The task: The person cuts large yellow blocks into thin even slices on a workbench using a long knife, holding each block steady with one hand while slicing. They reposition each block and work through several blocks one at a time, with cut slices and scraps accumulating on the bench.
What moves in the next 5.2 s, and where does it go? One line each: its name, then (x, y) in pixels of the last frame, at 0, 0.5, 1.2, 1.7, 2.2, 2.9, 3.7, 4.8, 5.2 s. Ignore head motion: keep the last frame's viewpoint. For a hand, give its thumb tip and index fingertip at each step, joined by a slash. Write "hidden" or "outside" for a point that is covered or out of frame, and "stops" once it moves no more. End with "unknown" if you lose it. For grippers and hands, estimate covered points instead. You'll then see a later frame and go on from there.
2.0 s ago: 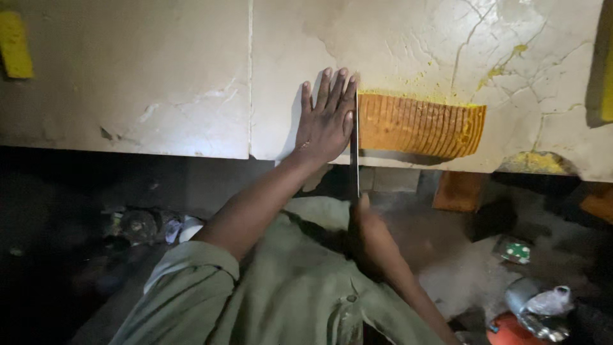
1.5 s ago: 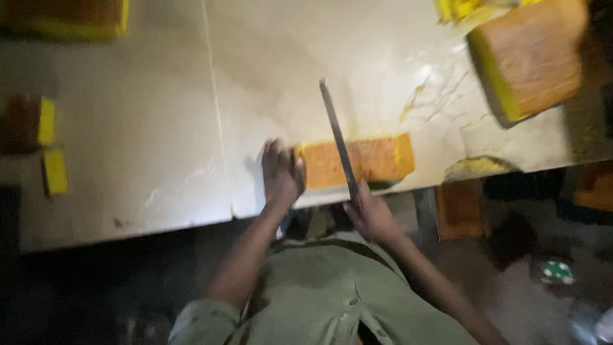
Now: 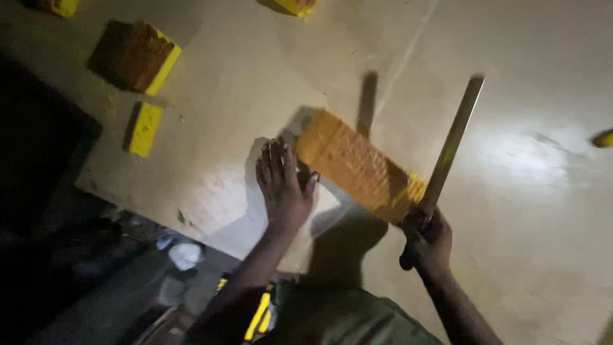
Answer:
long knife: (448, 158) (345, 73) (490, 340) outside outside (549, 321) (477, 330) (471, 296) (449, 339)
brown-topped yellow block: (362, 168) (344, 102) stops
brown-topped yellow block: outside outside outside outside outside (457, 299) (454, 313) (442, 318) (429, 297)
left hand: (317, 175)/(285, 142) (315, 175)/(291, 144) (407, 313)/(411, 283) outside outside (426, 291)/(415, 271) outside/(515, 316) (485, 344)/(502, 324) (430, 257)/(438, 236)
right hand: (409, 219)/(412, 205) (338, 141)/(336, 101) outside outside outside outside outside (437, 344)/(457, 335) outside

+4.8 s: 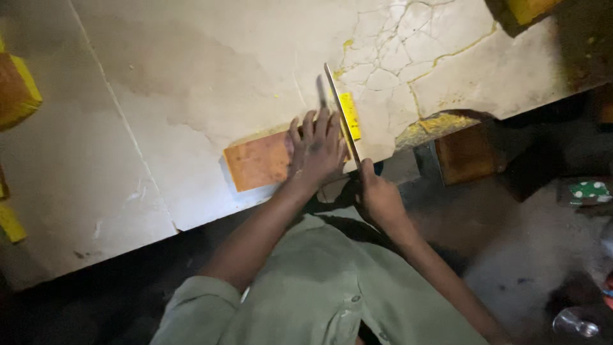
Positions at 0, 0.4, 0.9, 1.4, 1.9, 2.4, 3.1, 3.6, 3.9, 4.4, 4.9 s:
long knife: (344, 123) (376, 171) (337, 112) (367, 164) (331, 112) (336, 114) (338, 126) (362, 176) (328, 119) (353, 167) (319, 139)
brown-topped yellow block: (285, 157) (293, 154) (286, 152) (290, 154) (289, 152) (290, 152) (292, 151) stops
left hand: (346, 145)/(337, 117) (243, 126)/(229, 107) (331, 134)/(320, 103) (340, 135)/(325, 104) (334, 133)/(318, 102) (332, 136)/(316, 106) (329, 136)/(309, 104) (327, 140)/(309, 109) (322, 139)/(304, 108) (323, 141)/(303, 111) (317, 140)/(299, 110)
right hand: (360, 183)/(366, 162) (394, 222)/(399, 209) (363, 174)/(365, 149) (398, 236)/(392, 200) (356, 182)/(361, 145) (363, 182)/(365, 152) (362, 203)/(366, 161) (384, 252)/(391, 217) (353, 189)/(356, 160) (381, 231)/(381, 202) (339, 213)/(343, 169)

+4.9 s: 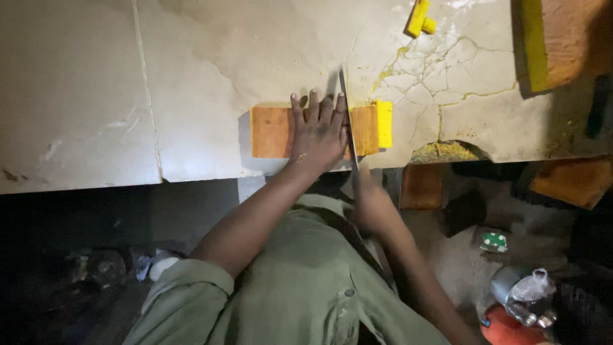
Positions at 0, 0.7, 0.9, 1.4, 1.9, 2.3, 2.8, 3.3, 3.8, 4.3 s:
long knife: (350, 129) (344, 125) (355, 172) (340, 123) (337, 101) (349, 170) (329, 119) (327, 97) (328, 145) (336, 170)
left hand: (344, 130)/(339, 95) (339, 128)/(333, 93) (339, 131)/(332, 94) (333, 130)/(328, 93) (331, 125)/(324, 88) (329, 129)/(321, 94) (322, 126)/(316, 91) (321, 119)/(312, 85) (320, 130)/(310, 94) (316, 128)/(307, 93)
right hand: (346, 206)/(363, 165) (342, 198)/(357, 161) (360, 251)/(369, 214) (342, 197)/(357, 155) (339, 174)/(348, 155) (362, 214)/(359, 234) (334, 195)/(343, 162) (329, 169)/(340, 130) (333, 193)/(343, 184) (334, 236)/(347, 212)

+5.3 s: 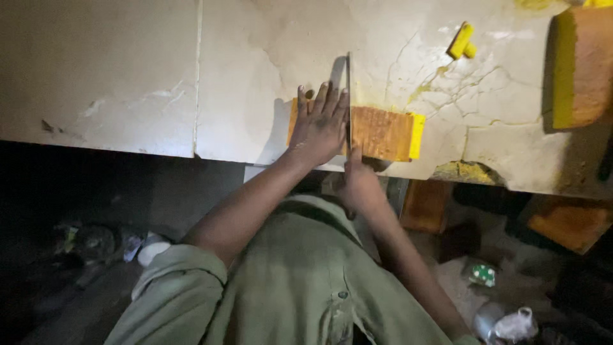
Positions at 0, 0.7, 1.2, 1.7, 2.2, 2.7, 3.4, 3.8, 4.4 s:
long knife: (350, 115) (343, 128) (349, 177) (341, 99) (340, 114) (335, 153) (331, 151) (325, 129) (322, 90)
left hand: (344, 123)/(344, 86) (339, 126)/(337, 92) (338, 133)/(338, 96) (334, 126)/(334, 91) (330, 124)/(330, 89) (329, 129)/(327, 92) (325, 126)/(321, 90) (320, 126)/(320, 90) (315, 119)/(314, 85)
right hand: (342, 182)/(357, 153) (335, 195)/(353, 168) (338, 244)/(355, 212) (334, 180)/(348, 158) (331, 180)/(347, 155) (340, 197)/(337, 208) (329, 203)/(341, 197) (318, 190)/(332, 164) (312, 165)/(328, 136)

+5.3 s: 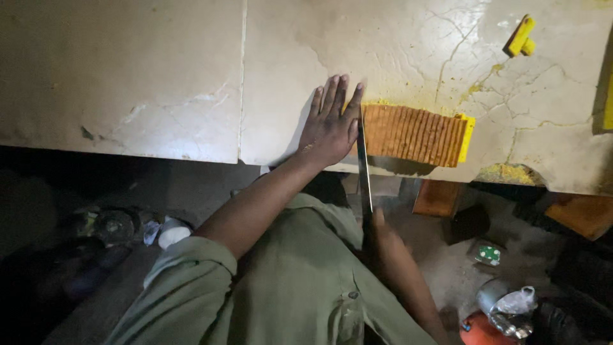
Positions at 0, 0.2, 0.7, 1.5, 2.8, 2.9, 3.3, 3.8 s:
long knife: (365, 171) (357, 140) (358, 164) (352, 102) (488, 130) (497, 122) (474, 72) (464, 63)
brown-topped yellow block: (402, 134) (404, 133) (404, 133) (403, 130) (379, 125) (379, 125) (408, 132) (388, 124)
yellow end trimming: hidden hidden hidden hidden (290, 103) (288, 80) outside outside
left hand: (356, 123)/(358, 85) (355, 121)/(356, 83) (349, 121)/(352, 85) (342, 118)/(342, 81) (311, 118)/(315, 103) (319, 96)/(306, 89) (403, 125)/(411, 76) (332, 144)/(330, 100)
right hand: (350, 239)/(364, 214) (351, 203)/(362, 175) (371, 203)/(350, 215) (329, 171)/(350, 148) (450, 184)/(460, 173) (464, 175)/(474, 165) (461, 140)/(463, 131) (440, 131)/(451, 124)

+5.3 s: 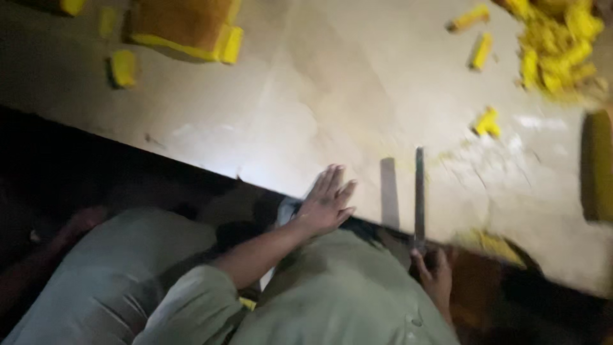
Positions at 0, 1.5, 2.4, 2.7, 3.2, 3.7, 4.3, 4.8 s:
long knife: (420, 203) outside (479, 228) (422, 223) (424, 177) (402, 230) (408, 251) (421, 181)
brown-topped yellow block: (600, 168) (584, 188) (400, 183) (379, 186) (369, 187) stops
left hand: (352, 210)/(353, 180) (590, 150)/(594, 125) (439, 217)/(456, 169) (407, 221)/(434, 177) (418, 202)/(425, 177) (415, 207)/(423, 177) (408, 178)/(415, 154) (413, 200)/(420, 172)
right hand: (412, 252)/(421, 260) (609, 242)/outside (459, 275)/(472, 263) (407, 278)/(422, 263) (412, 230)/(425, 218) (393, 282)/(403, 265) (393, 305)/(409, 293) (406, 244)/(422, 225)

